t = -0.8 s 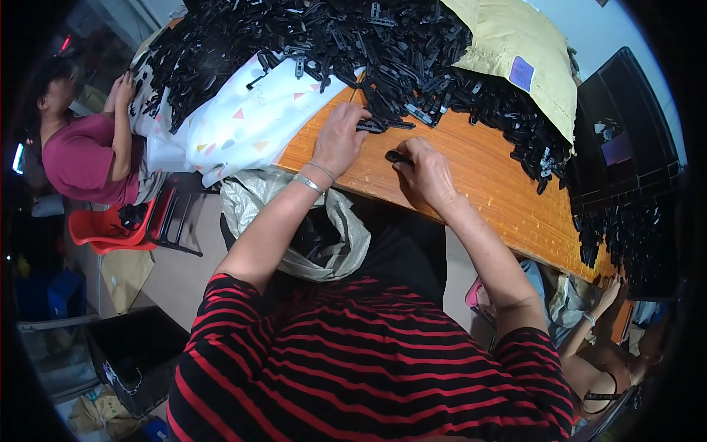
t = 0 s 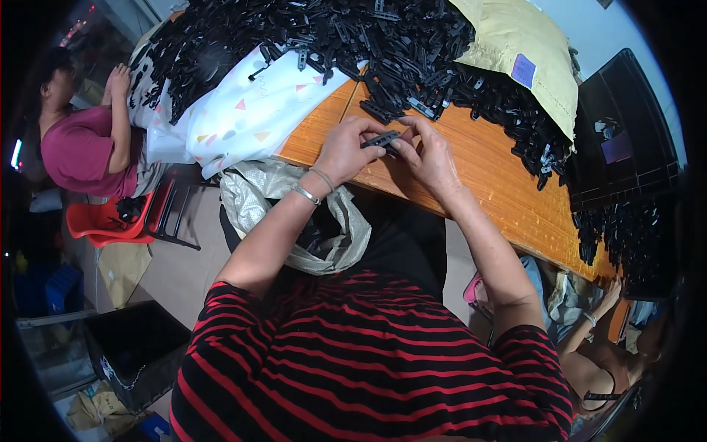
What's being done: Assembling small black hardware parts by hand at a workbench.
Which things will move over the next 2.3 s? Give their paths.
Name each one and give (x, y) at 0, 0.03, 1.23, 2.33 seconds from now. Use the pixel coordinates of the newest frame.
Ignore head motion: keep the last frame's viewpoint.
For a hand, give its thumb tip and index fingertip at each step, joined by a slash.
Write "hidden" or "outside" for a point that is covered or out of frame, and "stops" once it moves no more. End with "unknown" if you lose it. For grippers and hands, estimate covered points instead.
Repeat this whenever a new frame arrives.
black slotted plastic clip part: (380, 139) (383, 139) (396, 152) hidden
left hand: (382, 151)/(382, 133) (384, 150)/(384, 131) (385, 144)/(374, 142) (372, 122)/(372, 111)
right hand: (397, 143)/(405, 129) (398, 142)/(406, 129) (403, 151)/(412, 159) (430, 132)/(432, 118)

